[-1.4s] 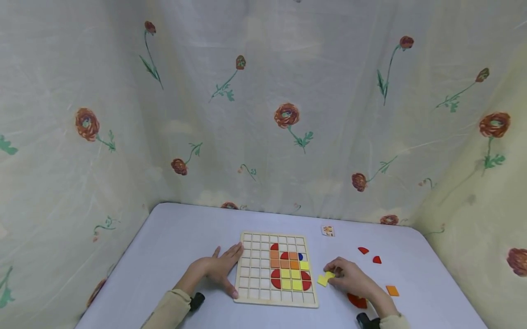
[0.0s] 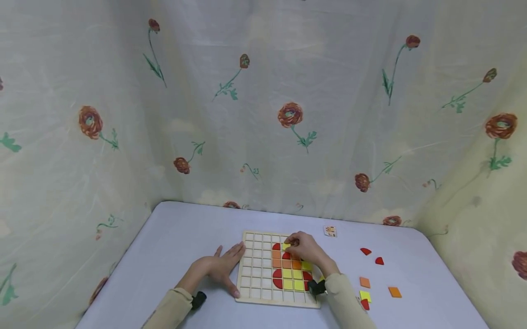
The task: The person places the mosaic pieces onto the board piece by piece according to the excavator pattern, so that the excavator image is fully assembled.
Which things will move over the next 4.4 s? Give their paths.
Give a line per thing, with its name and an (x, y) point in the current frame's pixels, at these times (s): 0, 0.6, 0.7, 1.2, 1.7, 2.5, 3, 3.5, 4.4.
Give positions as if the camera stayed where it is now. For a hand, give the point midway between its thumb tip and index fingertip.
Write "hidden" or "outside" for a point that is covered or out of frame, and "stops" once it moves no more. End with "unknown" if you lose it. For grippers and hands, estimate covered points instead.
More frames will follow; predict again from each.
red quarter-circle tile: (356, 299) (356, 299) (356, 299) (356, 299) (354, 300) (345, 284) (346, 281) (342, 278) (298, 246)
right hand: (289, 242) (289, 240) (291, 240) (320, 264) (352, 293) (345, 275) (345, 277) (342, 274) (300, 243)

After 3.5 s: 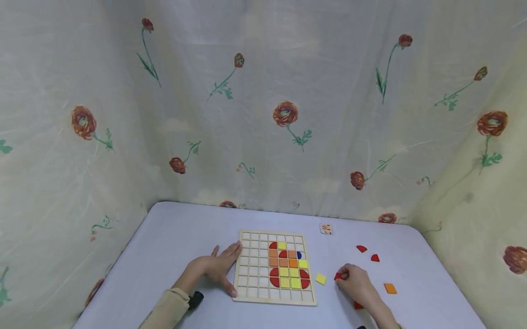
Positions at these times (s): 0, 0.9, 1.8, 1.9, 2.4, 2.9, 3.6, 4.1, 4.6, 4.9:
yellow square tile: (321, 279) (321, 279) (321, 279) (321, 279) (321, 279) (320, 279) (306, 267) (270, 257) (263, 254) (263, 253)
red quarter-circle tile: (338, 275) (295, 245) (290, 246) stops
right hand: (338, 272) (297, 242) (293, 239) (294, 238) (315, 257) (323, 273) (308, 262) (276, 251) (269, 249) (269, 247)

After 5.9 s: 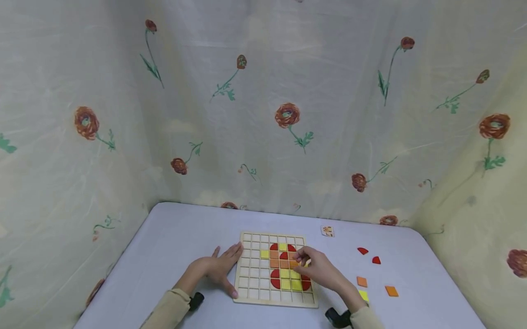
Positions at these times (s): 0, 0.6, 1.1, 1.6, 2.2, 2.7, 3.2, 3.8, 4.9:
bright orange square tile: (391, 291) (392, 291) (393, 292) (380, 287) (290, 265) (259, 255) (256, 254) stops
right hand: (297, 256) (359, 282) (386, 285) (375, 281) (293, 258) (264, 250) (260, 248) (269, 242) (363, 248)

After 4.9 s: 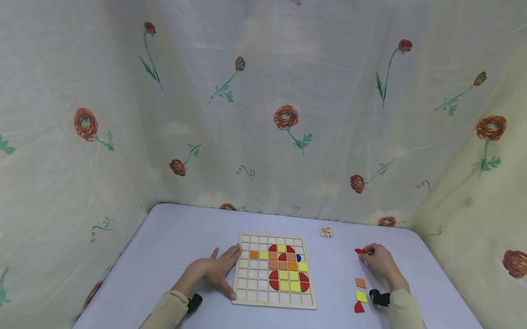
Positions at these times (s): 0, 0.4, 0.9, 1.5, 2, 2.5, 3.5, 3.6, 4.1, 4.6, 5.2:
red quarter-circle tile: (361, 251) (357, 253) (336, 251) (261, 253) (246, 255) stops
pale orange square tile: (361, 283) (361, 283) (361, 283) (361, 283) (361, 283) (361, 283) hidden hidden (360, 281) (342, 274) (270, 267)
right hand: (362, 249) (359, 250) (337, 248) (266, 250) (252, 249) (251, 248) (329, 263) (341, 266) (359, 275) (341, 269) (273, 263)

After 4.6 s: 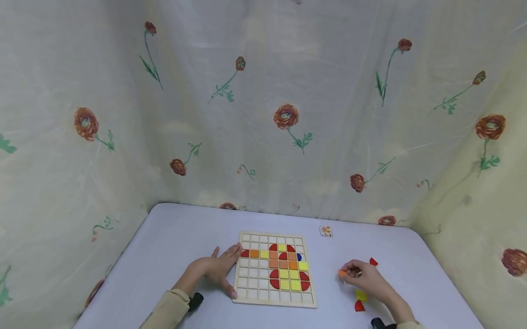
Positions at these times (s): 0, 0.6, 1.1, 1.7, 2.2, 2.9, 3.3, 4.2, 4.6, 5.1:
pale orange square tile: (343, 273) (271, 266) (246, 264) stops
yellow square tile: (361, 295) (361, 295) (361, 295) (361, 295) (361, 295) (362, 294) (363, 293) (264, 276) (246, 273) (243, 271)
right hand: (341, 268) (274, 262) (251, 258) (250, 256) (289, 266) (353, 283) (360, 287) (267, 271) (251, 267) (249, 264)

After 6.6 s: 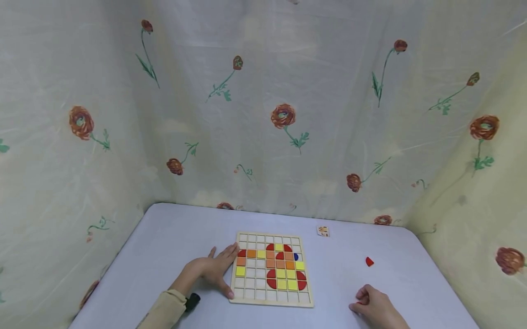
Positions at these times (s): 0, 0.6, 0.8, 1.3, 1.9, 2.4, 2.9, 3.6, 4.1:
red quarter-circle tile: hidden (350, 302) (341, 300) (334, 297) (254, 282) (240, 278) stops
right hand: (353, 294) (349, 295) (340, 294) (331, 292) (257, 276) (244, 273) (245, 272) (328, 255) (368, 255)

